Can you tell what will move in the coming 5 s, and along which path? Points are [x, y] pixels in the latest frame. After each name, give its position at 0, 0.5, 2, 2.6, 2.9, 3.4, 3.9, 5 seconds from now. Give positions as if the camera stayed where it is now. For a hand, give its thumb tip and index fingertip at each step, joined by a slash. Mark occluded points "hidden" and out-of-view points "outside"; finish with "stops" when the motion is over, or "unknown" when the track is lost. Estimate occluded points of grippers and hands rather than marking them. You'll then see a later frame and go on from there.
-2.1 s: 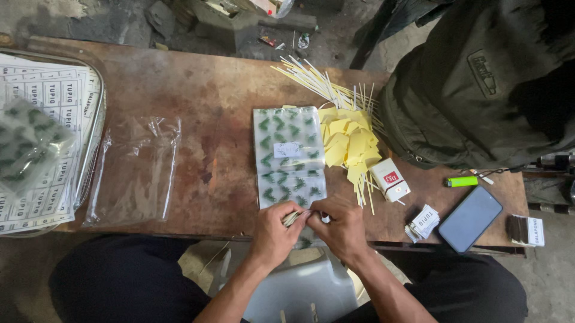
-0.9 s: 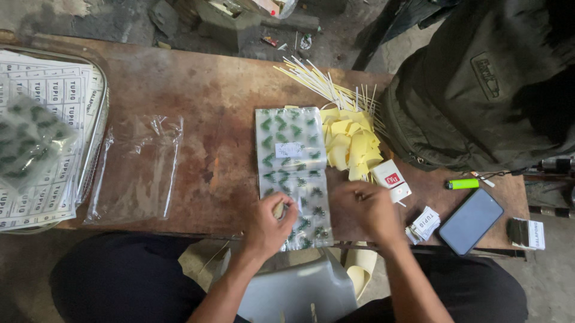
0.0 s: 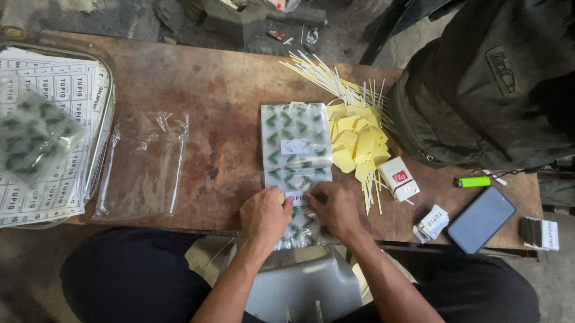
small bunch of white TUPIG labels: [280, 197] [266, 197] [284, 209] [292, 217] [287, 212] [300, 216] [282, 204] [282, 198]
white TUPIG sticker: hidden hidden [298, 204] [307, 209] [307, 198] [303, 195] [305, 194] [295, 197]
left hand: [292, 199]/[280, 200] [278, 195]/[274, 193] [310, 207]/[311, 208] [316, 212]/[313, 208] [307, 203]/[303, 199] [313, 212]/[308, 209] [297, 198]/[295, 199] [291, 198]/[282, 199]
right hand: [305, 196]/[312, 194] [289, 233]/[300, 236] [316, 209]/[312, 206] [322, 210]/[319, 208] [321, 209]/[320, 210] [317, 211]/[318, 215] [366, 175]/[362, 175] [306, 195]/[313, 193]

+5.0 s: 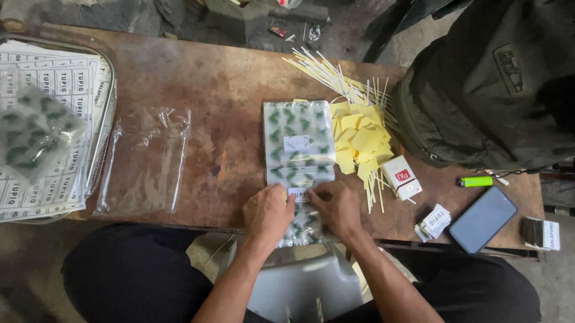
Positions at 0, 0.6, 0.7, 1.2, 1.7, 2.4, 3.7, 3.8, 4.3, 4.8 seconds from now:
small bunch of white TUPIG labels: [284, 196] [263, 185] [244, 176] [267, 191] [285, 200] [297, 209] [284, 203] [280, 201] [279, 197] [236, 174]
white TUPIG sticker: hidden hidden hidden hidden [295, 196] [309, 205] [299, 197] [300, 198] [298, 195] hidden
left hand: [294, 195]/[284, 196] [280, 184]/[277, 184] [261, 164]/[261, 166] [278, 182]/[276, 177] [309, 201]/[307, 199] [319, 207]/[314, 203] [302, 202]/[289, 202] [296, 198]/[282, 200] [290, 205]/[281, 197] [255, 167]/[254, 163]
right hand: [309, 193]/[316, 191] [298, 228]/[310, 231] [297, 219]/[308, 219] [314, 201]/[310, 190] [311, 207]/[308, 208] [320, 207]/[318, 208] [314, 204]/[316, 200] [313, 202]/[316, 200] [312, 189]/[324, 188] [292, 223]/[293, 212]

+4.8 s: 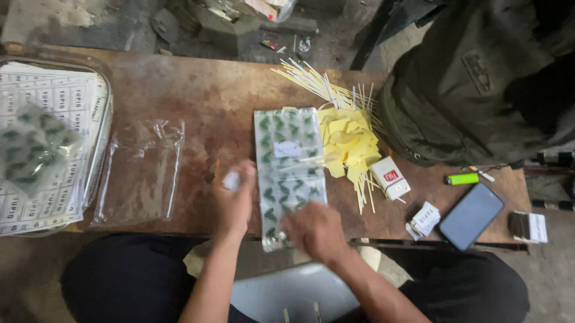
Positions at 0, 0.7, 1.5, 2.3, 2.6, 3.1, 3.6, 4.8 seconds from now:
small bunch of white TUPIG labels: [232, 181] [273, 205] [286, 215] [285, 213] [286, 213] [290, 213] [291, 215] [275, 208]
white TUPIG sticker: hidden hidden hidden hidden hidden [297, 214] [302, 198] [297, 202]
left hand: [250, 174]/[249, 170] [290, 199]/[289, 196] [293, 197]/[300, 205] [307, 226]/[300, 220] [304, 222]/[301, 222] [306, 218]/[302, 217] [313, 214]/[307, 205] [292, 209]/[280, 209]
right hand: [287, 227]/[288, 216] [293, 221]/[303, 201] [297, 218]/[305, 215] [308, 219]/[306, 218] [312, 221]/[309, 220] [312, 218]/[312, 214] [316, 204]/[317, 207] [310, 210]/[312, 208]

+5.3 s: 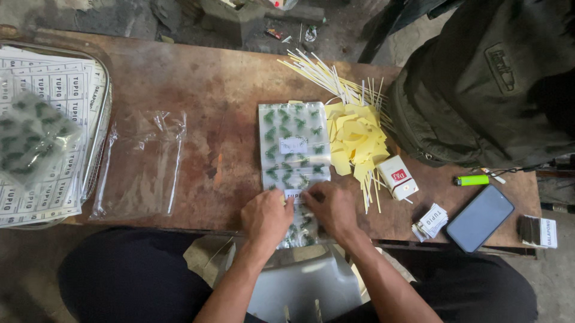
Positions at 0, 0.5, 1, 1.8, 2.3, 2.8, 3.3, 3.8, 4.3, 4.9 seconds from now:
small bunch of white TUPIG labels: [283, 199] [263, 205] [256, 189] [289, 211] [282, 208] [293, 215] [283, 209] [289, 211] [291, 208] [279, 200]
white TUPIG sticker: hidden hidden hidden hidden [296, 199] [308, 208] [300, 200] [307, 195] [310, 204] [296, 196]
left hand: [292, 198]/[281, 199] [275, 209]/[270, 206] [261, 188]/[264, 171] [311, 218]/[313, 212] [303, 206]/[303, 202] [317, 212]/[315, 212] [308, 207]/[308, 206] [311, 206]/[309, 205] [304, 203]/[301, 203] [291, 199]/[283, 203]
right hand: [303, 194]/[311, 192] [301, 201]/[311, 200] [307, 198]/[314, 170] [318, 207]/[316, 199] [313, 209]/[309, 207] [319, 210]/[315, 210] [317, 208]/[317, 211] [319, 211]/[320, 214] [318, 217]/[322, 207] [309, 195]/[314, 193]

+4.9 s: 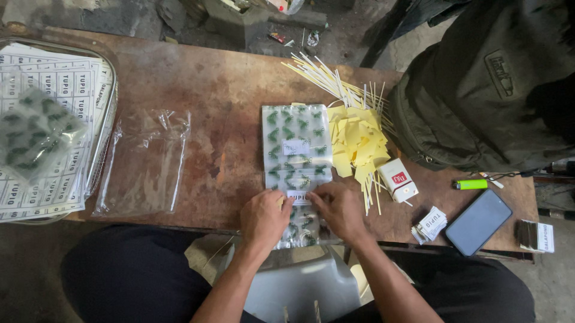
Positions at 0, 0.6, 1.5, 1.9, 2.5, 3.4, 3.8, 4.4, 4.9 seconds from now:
small bunch of white TUPIG labels: [281, 201] [265, 203] [277, 201] [290, 210] [290, 210] [281, 205] [295, 215] [288, 211] [283, 208]
left hand: [293, 201]/[285, 204] [279, 206]/[273, 203] [294, 197]/[288, 190] [313, 213]/[310, 213] [310, 211]/[308, 207] [305, 203]/[292, 196] [313, 212]/[309, 209] [314, 210]/[310, 215] [313, 207]/[307, 211]
right hand: [311, 197]/[316, 194] [306, 203]/[316, 200] [309, 207]/[304, 201] [314, 210]/[312, 206] [317, 212]/[315, 207] [316, 213]/[317, 217] stops

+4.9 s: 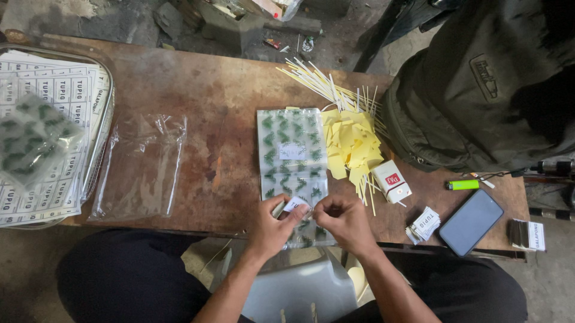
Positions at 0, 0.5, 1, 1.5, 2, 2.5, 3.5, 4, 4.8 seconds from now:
small bunch of white TUPIG labels: [279, 210] [285, 211] [287, 213] [271, 205] [271, 205] [281, 199] [265, 200] [279, 215] [303, 232]
white TUPIG sticker: [296, 205] [309, 205] [303, 213] [293, 202] [292, 202] [294, 198] hidden hidden hidden
left hand: [308, 209]/[303, 213] [304, 208]/[304, 209] [303, 209]/[300, 213] [290, 205]/[279, 212] [291, 207]/[278, 215] [290, 196]/[278, 199] [270, 197]/[272, 186] [295, 209]/[292, 204] [319, 220]/[318, 210]
right hand: [316, 213]/[315, 216] [326, 208]/[323, 206] [308, 218]/[308, 209] [309, 214]/[315, 208] [306, 206]/[310, 204] [303, 196]/[313, 194] [305, 200]/[304, 190] [311, 216]/[305, 210] [319, 211]/[316, 211]

